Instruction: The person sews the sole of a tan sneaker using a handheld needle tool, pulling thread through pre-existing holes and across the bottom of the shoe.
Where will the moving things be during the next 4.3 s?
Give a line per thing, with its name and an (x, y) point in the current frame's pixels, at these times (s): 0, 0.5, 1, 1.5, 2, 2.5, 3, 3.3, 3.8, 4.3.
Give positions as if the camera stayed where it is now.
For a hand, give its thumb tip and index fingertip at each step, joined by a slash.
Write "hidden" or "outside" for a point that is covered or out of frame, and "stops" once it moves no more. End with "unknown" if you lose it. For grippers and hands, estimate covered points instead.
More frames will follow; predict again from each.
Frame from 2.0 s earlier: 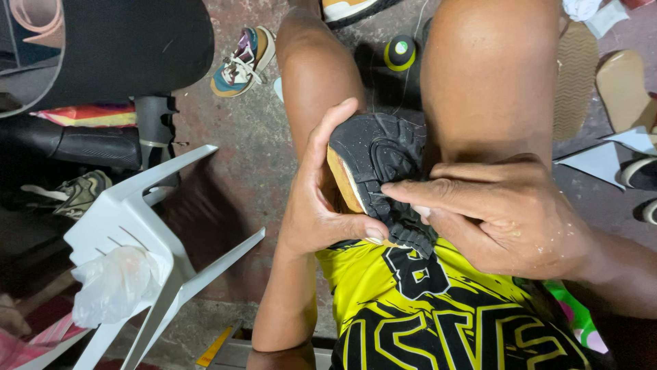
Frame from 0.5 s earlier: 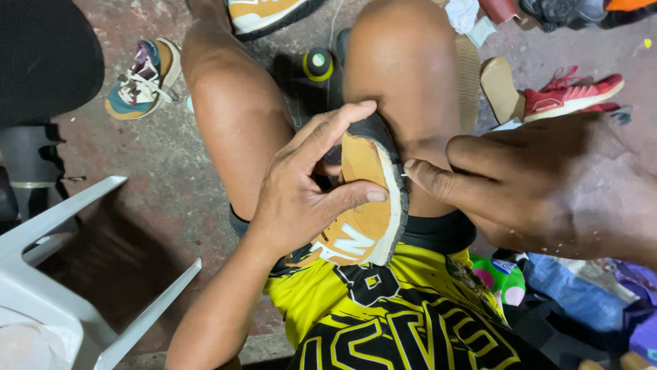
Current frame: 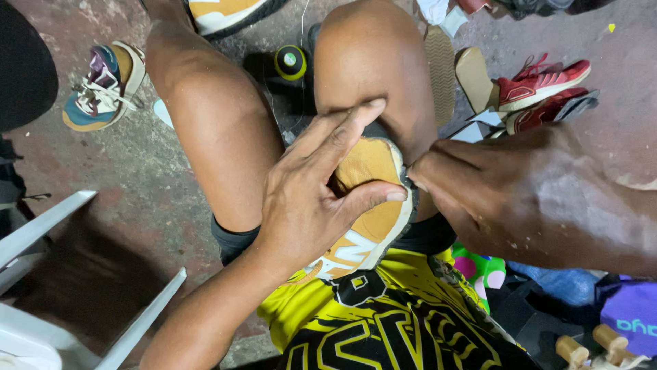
tan sneaker with black sole: (361, 209) (362, 201) (338, 192) (361, 187) (353, 178) (347, 170) stops
wooden-handled sewing awl: (421, 177) (430, 170) (454, 152) (448, 112) (445, 118) (443, 125) (442, 127) (441, 128) (440, 122) (427, 121)
black sewing thread: hidden hidden hidden (336, 269) (322, 248) (319, 231) (294, 242) (292, 250) (303, 238) (318, 237)
left hand: (402, 195)/(370, 102) (308, 192)/(282, 132) (304, 228)/(298, 213) (332, 211)/(319, 180) (286, 249)/(280, 252) (201, 257)/(192, 257) (275, 202)/(265, 202) (268, 167)/(270, 169) (296, 177)/(296, 156) (291, 261)/(295, 249)
right hand: (443, 189)/(435, 175) (458, 188)/(452, 181) (385, 254)/(384, 197) (355, 206)/(368, 180) (336, 175)/(348, 155) (333, 172)/(347, 157) (337, 186)/(344, 167) (347, 182)/(351, 164) (359, 186)/(358, 166) (335, 190)/(349, 172)

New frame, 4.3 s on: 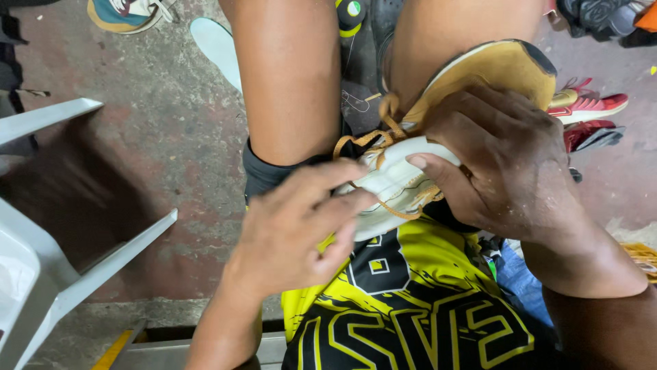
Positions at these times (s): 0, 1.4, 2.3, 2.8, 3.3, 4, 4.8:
tan sneaker with black sole: (439, 139) (448, 125) (431, 120) (417, 130) (343, 165) stops
wooden-handled sewing awl: (560, 100) (575, 103) (573, 114) (493, 125) (463, 150) (529, 132) (524, 132)
black sewing thread: (385, 200) hidden (473, 152) (450, 158) (419, 180) (423, 175) (418, 173)
left hand: (346, 220)/(360, 207) (383, 192)/(376, 179) (347, 173)/(354, 178) (377, 179)/(380, 149) (350, 192)/(355, 164) (376, 165)/(379, 138) (368, 173)/(371, 148)
right hand: (413, 156)/(438, 139) (404, 160)/(410, 134) (394, 172)/(405, 146) (404, 176)/(410, 154) (579, 147)/(579, 103) (538, 143)/(517, 124) (537, 146)/(518, 125)

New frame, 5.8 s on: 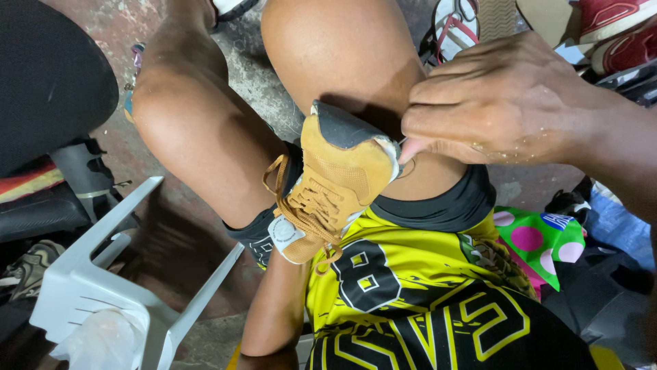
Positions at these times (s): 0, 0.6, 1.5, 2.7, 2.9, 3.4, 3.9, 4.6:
tan sneaker with black sole: (334, 183) (332, 189) (322, 187) (334, 152) (347, 153) (353, 156) (358, 136) (346, 175)
wooden-handled sewing awl: (421, 134) (425, 143) (411, 134) (431, 93) (436, 104) (432, 117) (466, 94) (479, 115)
black sewing thread: (410, 168) (409, 170) (399, 172) (326, 207) (328, 211) (334, 212) (380, 192) (425, 172)
left hand: (349, 189)/(348, 165) (354, 184)/(355, 161) (350, 193)/(351, 175) (284, 248)/(291, 250) (245, 257)/(247, 256) (325, 219)/(318, 212) (327, 209)/(336, 213) (343, 167)/(350, 143)
right hand: (411, 159)/(429, 125) (474, 149)/(425, 139) (428, 144)/(399, 128) (336, 195)/(340, 180) (351, 169)/(360, 161) (343, 176)/(358, 167) (339, 194)/(341, 182) (487, 124)/(455, 91)

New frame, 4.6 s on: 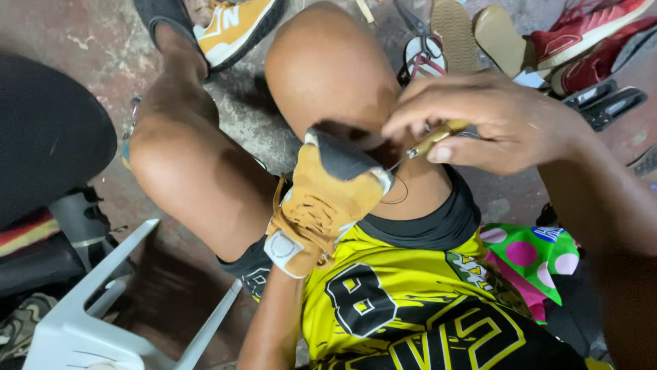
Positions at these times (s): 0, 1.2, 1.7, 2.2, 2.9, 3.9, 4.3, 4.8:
tan sneaker with black sole: (326, 200) (310, 194) (308, 203) (307, 199) (309, 200) (304, 181) (328, 187) (328, 187)
wooden-handled sewing awl: (429, 141) (381, 137) (375, 135) (370, 132) (447, 79) (392, 153) (367, 170) (446, 142)
black sewing thread: (400, 192) (382, 176) (378, 186) (375, 180) (367, 141) (360, 153) (329, 169) (404, 153)
left hand: (322, 193)/(328, 170) (324, 188)/(326, 164) (323, 201)/(324, 177) (325, 201)/(324, 177) (262, 273)/(276, 254) (339, 160)/(338, 135) (290, 187)/(284, 151) (332, 163)/(344, 94)
right hand: (437, 148)/(407, 121) (390, 146)/(374, 136) (373, 177)/(360, 147) (362, 170)/(390, 125) (396, 108)/(438, 78) (365, 174)/(362, 149) (354, 190)/(355, 176) (421, 166)/(416, 167)

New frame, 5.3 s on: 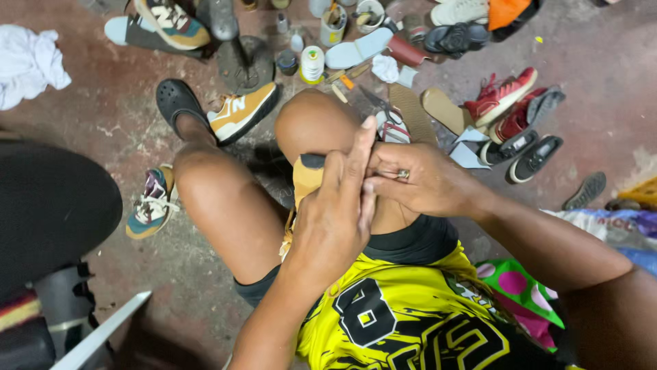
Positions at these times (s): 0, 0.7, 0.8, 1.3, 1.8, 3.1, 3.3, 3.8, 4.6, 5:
wooden-handled sewing awl: (400, 174) (399, 176) (386, 187) (356, 161) (353, 146) (357, 152) (353, 152) stops
black sewing thread: (372, 176) (372, 170) (366, 172) (352, 157) (340, 143) (342, 149) (342, 150) (309, 192) (259, 257) (258, 237)
left hand: (373, 188)/(368, 121) (376, 189)/(346, 122) (374, 187)/(344, 120) (279, 295)/(252, 262) (276, 292)/(274, 290) (281, 276)/(286, 277) (273, 296)/(275, 329) (258, 330)/(269, 331) (313, 253)/(311, 241) (266, 294)/(270, 319)
right hand: (368, 190)/(364, 177) (403, 168)/(391, 147) (390, 180)/(375, 158) (335, 204)/(316, 153) (328, 172)/(320, 139) (327, 186)/(317, 150) (322, 190)/(316, 150) (320, 182)/(313, 142) (319, 186)/(314, 147) (322, 185)/(314, 141)

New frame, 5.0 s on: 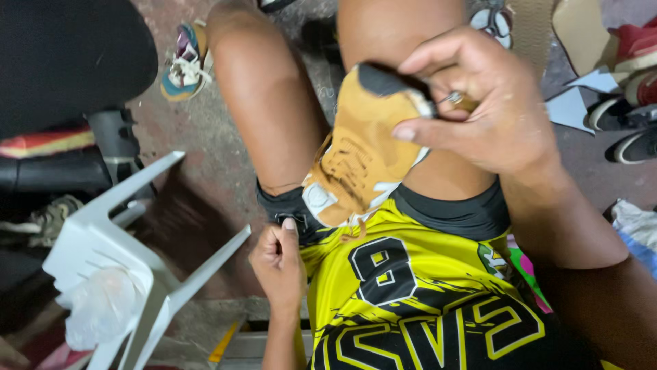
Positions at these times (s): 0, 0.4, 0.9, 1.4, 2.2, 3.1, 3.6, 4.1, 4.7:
tan sneaker with black sole: (364, 146) (376, 145) (378, 151) (409, 119) (371, 140) (374, 142) (373, 145) (375, 147) (371, 151)
wooden-handled sewing awl: (458, 100) (467, 99) (464, 103) (505, 57) (466, 92) (462, 92) (460, 98) (464, 98) (465, 99)
black sewing thread: (295, 159) (278, 196) (285, 195) (374, 185) hidden (442, 99) (441, 104) (332, 205) (337, 221)
left hand: (289, 222)/(288, 247) (340, 235)/(334, 222) (341, 200)/(340, 209) (263, 247)/(252, 242) (356, 196)/(349, 182) (328, 244)/(319, 244) (295, 190)/(280, 189) (296, 189)/(281, 199) (318, 223)/(316, 231)
right hand: (398, 135)/(410, 69) (417, 115)/(427, 66) (415, 118)/(422, 60) (459, 75)/(471, 14) (420, 111)/(437, 57) (413, 108)/(418, 67) (410, 110)/(417, 68) (412, 114)/(418, 66) (411, 123)/(428, 71)

